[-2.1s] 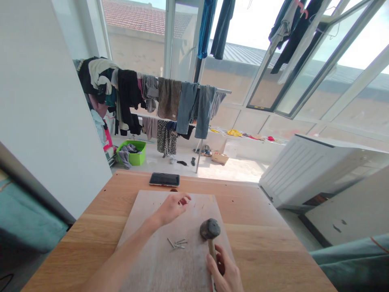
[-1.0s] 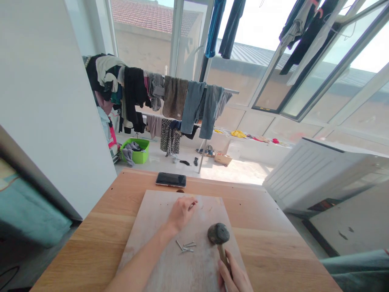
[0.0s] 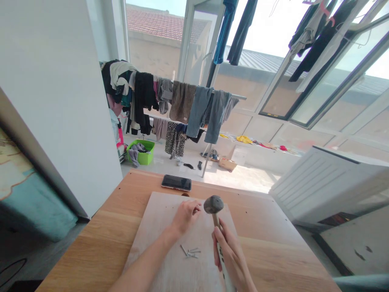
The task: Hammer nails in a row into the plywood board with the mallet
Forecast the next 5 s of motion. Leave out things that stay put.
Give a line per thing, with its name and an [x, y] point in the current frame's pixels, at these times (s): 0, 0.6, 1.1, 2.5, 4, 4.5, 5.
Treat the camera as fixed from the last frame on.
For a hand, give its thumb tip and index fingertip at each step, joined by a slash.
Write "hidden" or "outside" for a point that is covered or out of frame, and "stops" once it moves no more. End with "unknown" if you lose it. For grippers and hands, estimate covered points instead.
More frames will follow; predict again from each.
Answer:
rubber mallet: [216, 222] [217, 220] [223, 237] [218, 246] [204, 222] [206, 225] [214, 242]
steel nail: [193, 249] [193, 249] [193, 249] [197, 216] [192, 207] [194, 207] [200, 211]
left hand: [198, 212]/[204, 208] [199, 213]/[203, 208] [199, 213]/[202, 208] [193, 222]/[196, 220] [190, 212]/[198, 205] [191, 211]/[197, 205] [194, 211]/[198, 202]
right hand: [214, 226]/[210, 220] [215, 225]/[210, 216] [223, 244]/[217, 236] [217, 254]/[212, 244] [204, 222]/[197, 218] [204, 229]/[201, 221] [213, 250]/[209, 242]

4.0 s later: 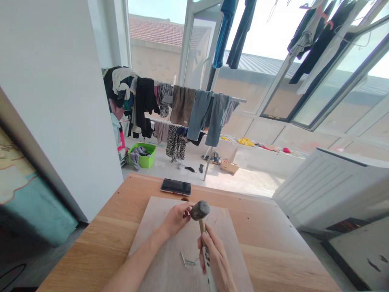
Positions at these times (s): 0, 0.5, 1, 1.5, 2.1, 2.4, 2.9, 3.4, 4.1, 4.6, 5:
rubber mallet: [203, 228] [205, 231] [214, 249] [215, 249] [215, 249] [215, 248] [202, 222] [202, 226] [204, 230] stops
steel nail: [191, 213] [193, 212] [199, 217] [199, 217] [199, 217] [199, 217] hidden hidden hidden hidden hidden
right hand: [202, 229]/[196, 224] [202, 236]/[200, 228] [212, 258]/[208, 249] [212, 258]/[208, 249] [212, 258]/[208, 250] [210, 257]/[208, 250] [200, 226]/[197, 225] [200, 233]/[197, 232] [203, 235]/[201, 240] stops

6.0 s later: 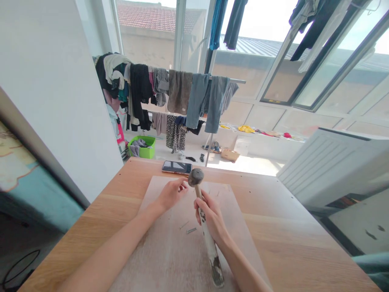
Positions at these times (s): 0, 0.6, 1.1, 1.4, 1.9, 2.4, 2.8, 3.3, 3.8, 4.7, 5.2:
steel nail: [184, 225] [184, 225] [186, 208] [186, 199] [179, 187] stops
left hand: [186, 189]/[189, 184] [183, 191]/[186, 187] [183, 229]/[182, 224] [181, 207]/[182, 207] [176, 190]/[179, 190] [178, 189]/[181, 190] [180, 188]/[184, 185] [180, 188]/[183, 185] [180, 188]/[180, 187] [184, 193]/[180, 193] [186, 233]/[187, 232]
right hand: [196, 196]/[195, 200] [192, 201]/[189, 200] [198, 197]/[198, 203] [198, 197]/[197, 200] [196, 197]/[196, 201] [195, 197]/[193, 200] [190, 199]/[186, 195] [191, 200]/[185, 191] [190, 201]/[184, 192] [201, 194]/[198, 197] [203, 193]/[202, 198]

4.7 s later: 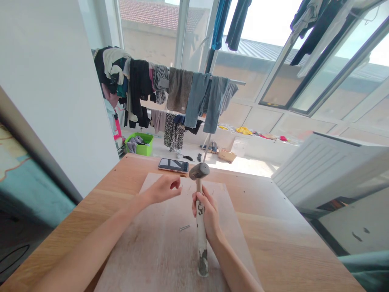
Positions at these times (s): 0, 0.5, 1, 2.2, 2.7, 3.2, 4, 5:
rubber mallet: [199, 188] [200, 189] [199, 190] [183, 192] [178, 196] [179, 195] [201, 187] [199, 188]
steel nail: [184, 229] [184, 230] [168, 184] [170, 184] [167, 183] [168, 183] [170, 186] [170, 186]
steel nail: [184, 226] [184, 226] [184, 226] hidden hidden hidden [182, 224] [163, 185]
left hand: [179, 191]/[176, 191] [180, 231]/[181, 231] [163, 188]/[167, 189] [172, 186]/[169, 187] [169, 187]/[167, 188] [170, 187]/[167, 187] [177, 228]/[177, 227] [158, 188]/[160, 190]
right hand: [196, 193]/[194, 196] [199, 191]/[198, 197] [197, 192]/[196, 198] [180, 198]/[175, 193] [176, 201]/[171, 194] [176, 200]/[172, 193] [199, 189]/[196, 196] [197, 189]/[194, 195]

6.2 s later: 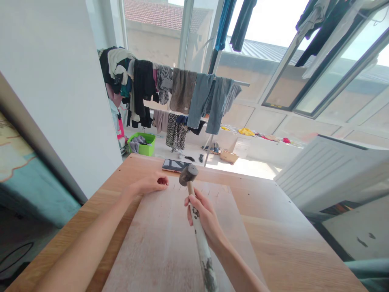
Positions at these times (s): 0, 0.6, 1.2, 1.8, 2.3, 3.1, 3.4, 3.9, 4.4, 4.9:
rubber mallet: [191, 192] [174, 191] [212, 220] [223, 214] stops
plywood board: [185, 229] [185, 229] [185, 229] [188, 227] [268, 239] [231, 229] [203, 222] stops
left hand: [167, 188]/[166, 187] [167, 188]/[165, 188] [166, 187]/[166, 182] [160, 187]/[160, 170] [222, 227]/[226, 205] [199, 222]/[194, 215] [178, 205]/[174, 201] [191, 173]/[193, 170] [184, 181]/[191, 179] [187, 179]/[193, 178]
right hand: [189, 194]/[186, 197] [169, 195]/[166, 189] [209, 221]/[205, 217] [237, 275]/[237, 250] unknown

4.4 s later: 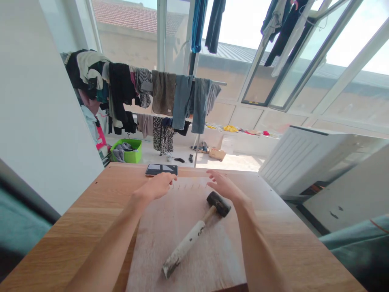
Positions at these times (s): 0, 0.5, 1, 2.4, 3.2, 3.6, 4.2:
left hand: [168, 185]/[176, 183] [171, 183]/[178, 181] [175, 181]/[181, 183] [184, 190]/[182, 191] [183, 189]/[181, 191] [184, 190]/[181, 191] [183, 192]/[180, 194]
right hand: [210, 182]/[206, 173] [206, 183]/[203, 179] [203, 183]/[199, 183] [189, 192]/[186, 195] [186, 190]/[183, 190] [185, 191]/[183, 190] [186, 189]/[183, 185]

